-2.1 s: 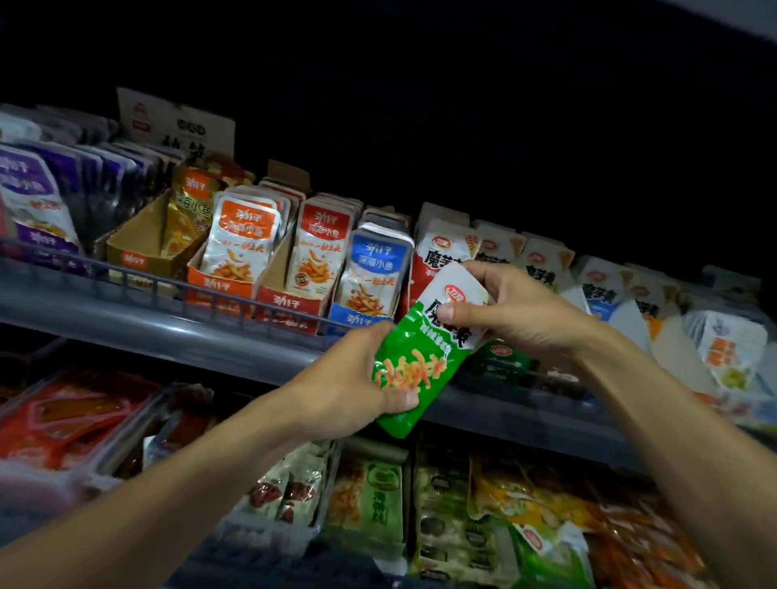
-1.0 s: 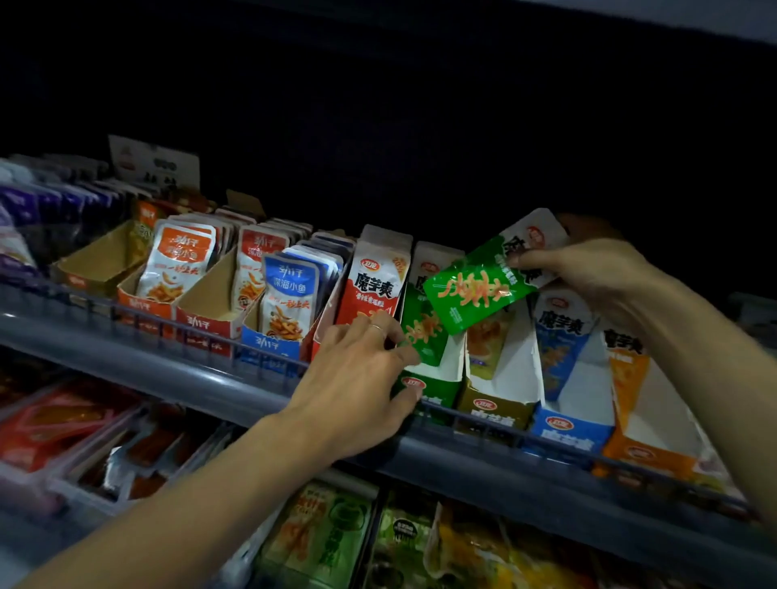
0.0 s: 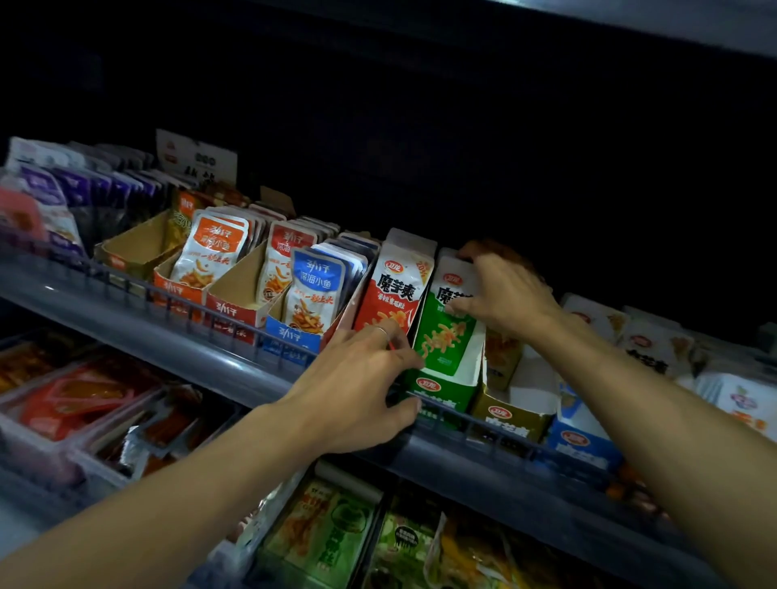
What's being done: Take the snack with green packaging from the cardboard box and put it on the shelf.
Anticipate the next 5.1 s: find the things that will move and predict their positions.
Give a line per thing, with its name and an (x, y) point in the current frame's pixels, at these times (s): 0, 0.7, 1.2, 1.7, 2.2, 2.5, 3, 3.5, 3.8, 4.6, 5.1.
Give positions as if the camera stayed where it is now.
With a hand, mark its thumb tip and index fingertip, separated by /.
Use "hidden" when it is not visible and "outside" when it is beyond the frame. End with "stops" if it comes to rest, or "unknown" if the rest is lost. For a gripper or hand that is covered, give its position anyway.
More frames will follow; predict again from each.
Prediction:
green snack packet: (448, 317) (430, 332) stops
left hand: (427, 394)/(432, 346) (342, 377)/(344, 348) outside outside outside outside outside outside outside outside outside
right hand: (442, 307)/(459, 265) (355, 295)/(364, 268) outside/(24, 372) outside outside outside outside outside outside outside outside

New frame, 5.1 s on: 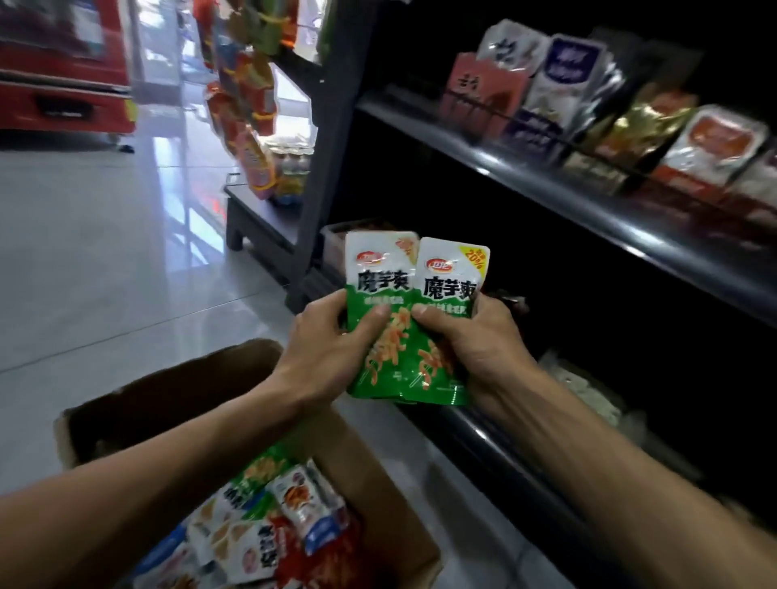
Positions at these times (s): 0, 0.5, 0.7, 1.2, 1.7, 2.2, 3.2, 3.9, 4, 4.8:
stack of green snack packets: (370, 322) (583, 326) (746, 357) outside outside outside outside outside outside outside
pair of green snack packets: (419, 319) (665, 321) outside outside outside outside outside outside outside outside
left hand: (393, 295)/(387, 313) (565, 321)/(555, 259) (711, 320)/(756, 340) outside outside outside outside outside outside outside
right hand: (410, 315)/(420, 299) (642, 315)/(637, 297) (774, 313)/(762, 296) outside outside outside outside outside outside outside

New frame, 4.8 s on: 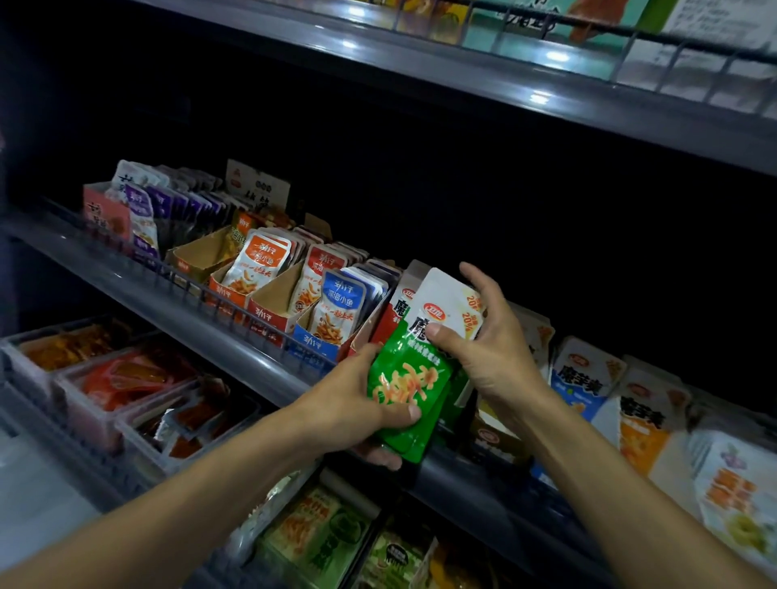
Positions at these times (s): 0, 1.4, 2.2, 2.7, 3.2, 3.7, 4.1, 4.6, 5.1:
stack of green snack packets: (425, 362) (450, 347) (450, 348) (442, 359) stops
left hand: (420, 412)/(415, 363) (420, 401)/(425, 362) (417, 405)/(424, 362) (377, 385)/(378, 356) (53, 524)/(53, 502) outside outside outside outside
right hand: (424, 328)/(456, 267) (453, 342)/(463, 296) (447, 352)/(469, 293) (390, 331)/(406, 290) (85, 433)/(106, 387) outside outside outside outside

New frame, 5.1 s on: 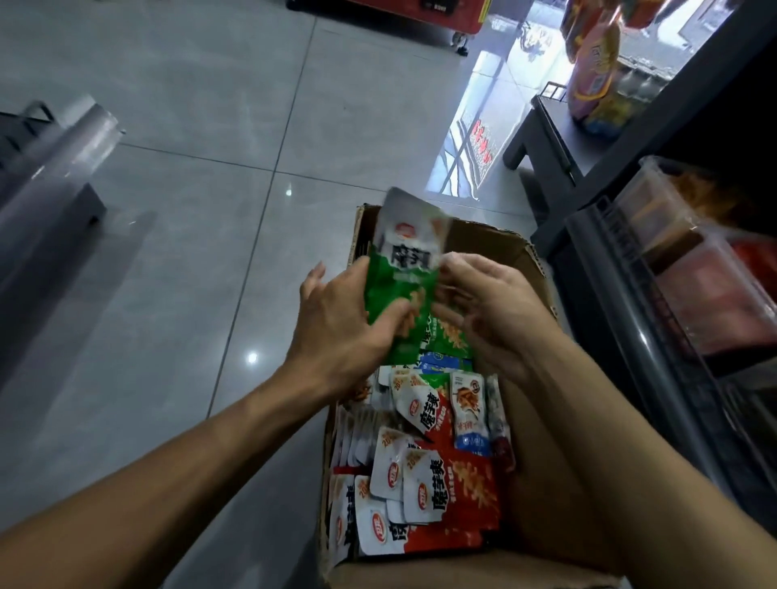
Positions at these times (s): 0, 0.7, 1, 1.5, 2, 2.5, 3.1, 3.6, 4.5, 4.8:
green snack packet: (403, 274) (400, 250) (399, 248) (659, 336) hidden hidden hidden hidden hidden hidden
pair of green snack packets: (447, 334) (430, 322) (453, 309) outside hidden hidden hidden hidden hidden hidden
left hand: (414, 291)/(395, 267) (400, 270)/(388, 257) (397, 266)/(387, 252) (654, 339)/(688, 202) unknown
right hand: (446, 263)/(437, 261) (419, 344)/(433, 311) (434, 308)/(448, 291) (775, 348)/(765, 302) unknown

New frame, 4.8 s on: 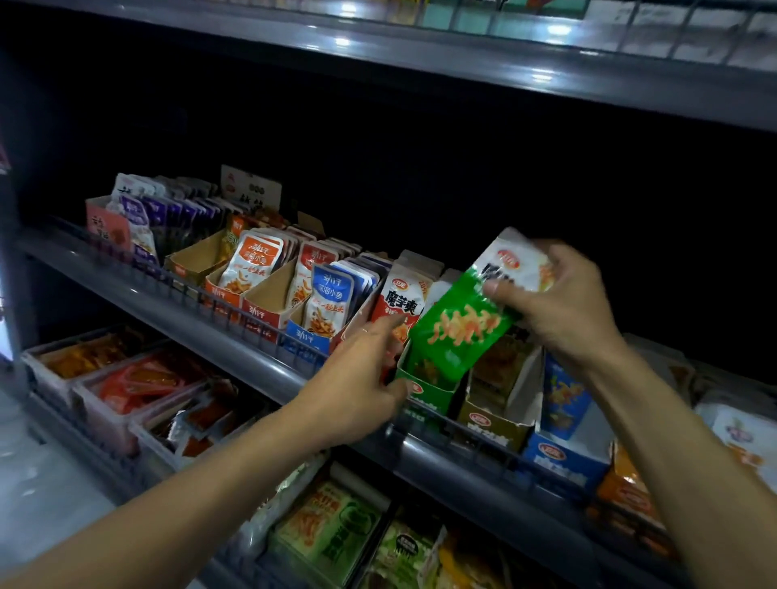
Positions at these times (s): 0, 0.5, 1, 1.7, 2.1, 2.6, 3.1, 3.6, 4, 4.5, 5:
green snack packet: (480, 308) (443, 342) (441, 343) (427, 347) hidden hidden hidden hidden hidden hidden hidden
left hand: (411, 382)/(411, 308) (413, 396)/(417, 355) (406, 405)/(419, 352) (233, 427)/(239, 400) outside outside outside outside outside outside outside
right hand: (481, 289)/(505, 255) (438, 321)/(450, 284) (436, 335)/(457, 283) (240, 343)/(253, 311) outside outside outside outside outside outside outside

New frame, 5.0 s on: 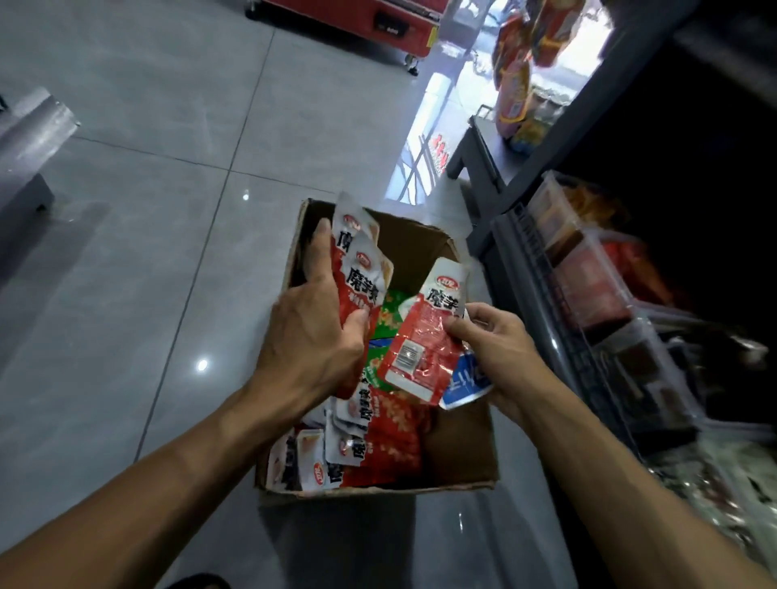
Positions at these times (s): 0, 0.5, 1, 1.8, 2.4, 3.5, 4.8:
pair of red snack packets: (357, 291) (542, 321) outside outside outside outside hidden
red snack packet: (427, 332) (591, 277) outside hidden hidden hidden hidden
blue and white snack packet: (463, 367) (653, 330) outside outside hidden hidden hidden
left hand: (372, 305)/(345, 218) (588, 303)/(564, 262) outside outside outside unknown
right hand: (441, 316)/(441, 318) (650, 307)/(641, 292) outside outside unknown

